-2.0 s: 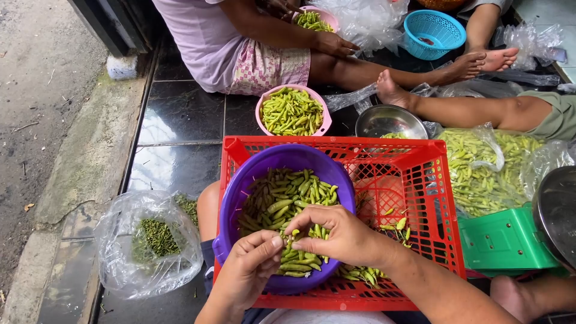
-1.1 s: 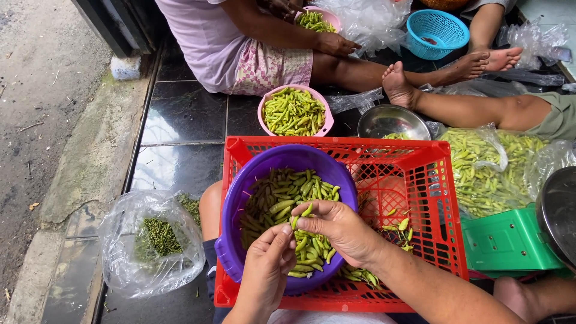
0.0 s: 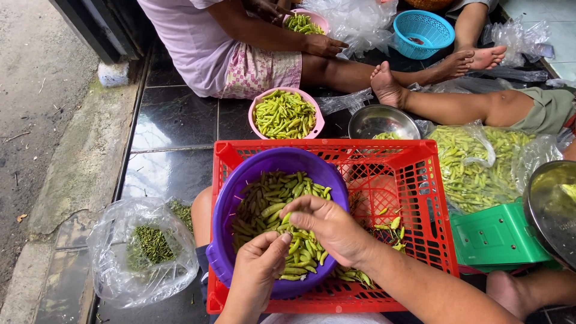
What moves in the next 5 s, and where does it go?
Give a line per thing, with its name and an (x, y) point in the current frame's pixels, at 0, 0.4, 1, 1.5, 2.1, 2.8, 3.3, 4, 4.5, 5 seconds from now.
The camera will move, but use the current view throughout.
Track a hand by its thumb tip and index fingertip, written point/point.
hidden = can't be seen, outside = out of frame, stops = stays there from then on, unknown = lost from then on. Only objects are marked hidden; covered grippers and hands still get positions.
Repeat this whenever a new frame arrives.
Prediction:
purple plastic bowl: (280, 221) (280, 221) (280, 221) (280, 221) (280, 221) (282, 218) (257, 169) (249, 142) (244, 162) (246, 167)
red plastic crate: (332, 224) (332, 224) (332, 224) (332, 224) (332, 224) (326, 218) (326, 211) (309, 175) (317, 182) (317, 183)
bunch of chili stems: hidden hidden (276, 244) (131, 247) hidden hidden hidden hidden hidden hidden
left hand: (288, 237)/(282, 251) (278, 234)/(278, 245) (276, 241)/(274, 257) (142, 250)/(146, 249) (155, 237)/(140, 218) (238, 201)/(233, 178) (180, 165)/(178, 139) (198, 157)/(180, 145) (194, 177)/(177, 166) (196, 181)/(179, 168)
right hand: (290, 219)/(286, 213) (292, 220)/(288, 216) (286, 239)/(284, 239) (298, 232)/(290, 223) (384, 219)/(377, 207) (429, 235)/(431, 211) (425, 230)/(422, 193) (403, 186)/(420, 144) (336, 166)/(324, 168) (335, 198)/(321, 199)

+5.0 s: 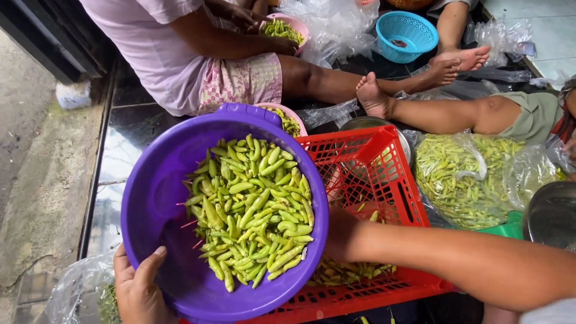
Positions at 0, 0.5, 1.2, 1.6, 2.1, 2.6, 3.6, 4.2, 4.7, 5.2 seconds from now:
purple plastic bowl: (225, 215) (243, 227) (263, 229) (252, 227) stops
green chili pepper: hidden hidden hidden hidden (357, 234) (350, 218) hidden hidden hidden hidden
left hand: (163, 251)/(142, 234) (184, 249)/(159, 232) (208, 225)/(195, 195) (302, 237)/(305, 198) (357, 239)/(354, 228) (345, 225)/(343, 216) (339, 213)/(341, 218) (314, 206)/(325, 206) (314, 192)/(316, 185) (312, 186)/(305, 210)
right hand: (327, 241)/(311, 241) (341, 270)/(322, 267) (361, 264)/(355, 252) (360, 258)/(349, 254) (365, 239)/(354, 235) (355, 223)/(351, 225) (352, 220)/(347, 225) (338, 206)/(336, 208) (299, 199)/(296, 207) (309, 199)/(312, 192)

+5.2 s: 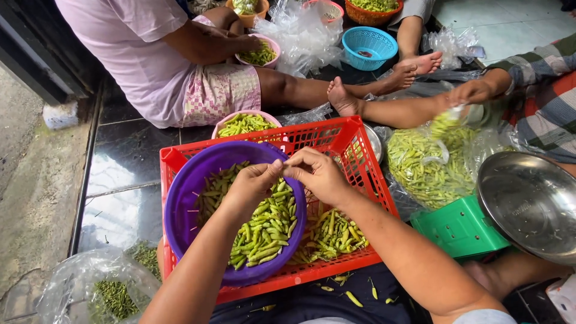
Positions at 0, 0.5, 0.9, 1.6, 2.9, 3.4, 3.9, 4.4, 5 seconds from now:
green chili pepper: hidden hidden hidden hidden hidden hidden (299, 174) (297, 175) (282, 175)
left hand: (283, 159)/(279, 181) (283, 168)/(286, 179) (255, 157)/(260, 157) (274, 173)/(283, 174) (261, 167)/(266, 161) (265, 172)/(273, 166) (278, 178)/(288, 176) (293, 179)/(295, 181) (277, 168)/(278, 175)
right hand: (282, 172)/(285, 166) (293, 165)/(288, 164) (310, 181)/(308, 180) (302, 161)/(299, 155) (330, 184)/(329, 185) (334, 183)/(335, 187) (299, 170)/(298, 163) (299, 169)/(298, 174) (284, 173)/(285, 172)

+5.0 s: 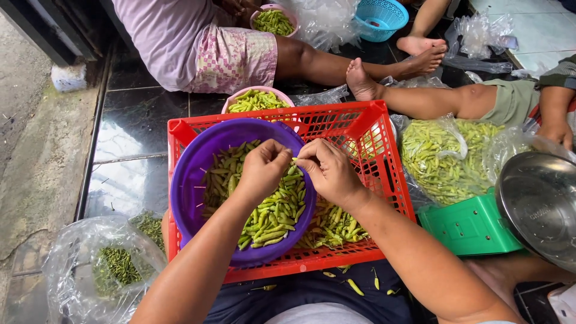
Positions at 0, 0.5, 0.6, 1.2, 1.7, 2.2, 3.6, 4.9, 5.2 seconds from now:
pale yellow-green chili pepper: hidden hidden hidden (323, 160) (323, 164) (307, 153) hidden hidden hidden
left hand: (289, 153)/(290, 160) (271, 137)/(273, 146) (274, 142)/(276, 149) (314, 176)/(319, 184) (319, 181)/(315, 190) (278, 144)/(283, 154) (314, 170)/(315, 189) (264, 145)/(276, 149) (273, 152)/(285, 155)
right hand: (297, 158)/(298, 158) (335, 208)/(336, 202) (336, 203)/(337, 197) (317, 165)/(317, 162) (323, 166)/(318, 171) (300, 156)/(301, 143) (323, 166)/(320, 161) (335, 199)/(336, 202) (324, 200)/(329, 197)

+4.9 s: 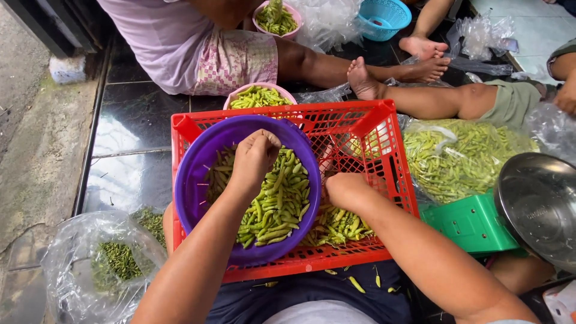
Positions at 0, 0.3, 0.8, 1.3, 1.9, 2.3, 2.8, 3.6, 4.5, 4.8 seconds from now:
pale yellow-green chili pepper: hidden hidden hidden hidden hidden (330, 201) (330, 173) hidden hidden hidden
left hand: (269, 142)/(280, 145) (277, 149)/(289, 152) (312, 161)/(305, 168) (319, 167)/(320, 171) (289, 150)/(292, 143) (298, 156)/(304, 156) (316, 171)/(316, 178) (312, 168)/(312, 176) (304, 158)/(302, 161) (303, 158)/(302, 163)
right hand: (336, 197)/(338, 200) (326, 198)/(330, 195) (319, 170)/(318, 161) (324, 169)/(324, 164) (334, 209)/(334, 204) (337, 210)/(337, 200) (330, 174)/(324, 169) (319, 167)/(321, 158) (314, 165)/(316, 158) (313, 164)/(311, 155)

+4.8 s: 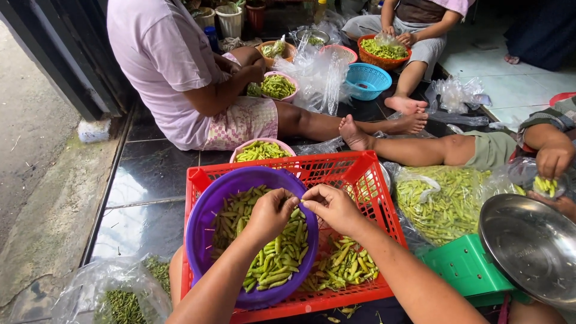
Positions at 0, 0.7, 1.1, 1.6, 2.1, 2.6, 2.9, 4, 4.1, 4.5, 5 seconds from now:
left hand: (294, 198)/(295, 204) (282, 188)/(284, 187) (288, 191)/(292, 194) (309, 203)/(307, 214) (306, 206)/(306, 208) (277, 185)/(283, 185) (283, 192)/(289, 190) (304, 204)/(303, 213) (300, 202)/(299, 211) (262, 182)/(270, 185) (282, 190)/(288, 193)
right hand: (304, 204)/(302, 197) (348, 230)/(349, 225) (360, 234)/(358, 231) (313, 208)/(311, 203) (306, 198)/(307, 195) (320, 209)/(324, 208) (325, 218)/(323, 207) (306, 199)/(306, 192) (305, 201)/(303, 196) (320, 193)/(318, 187) (338, 224)/(338, 219)

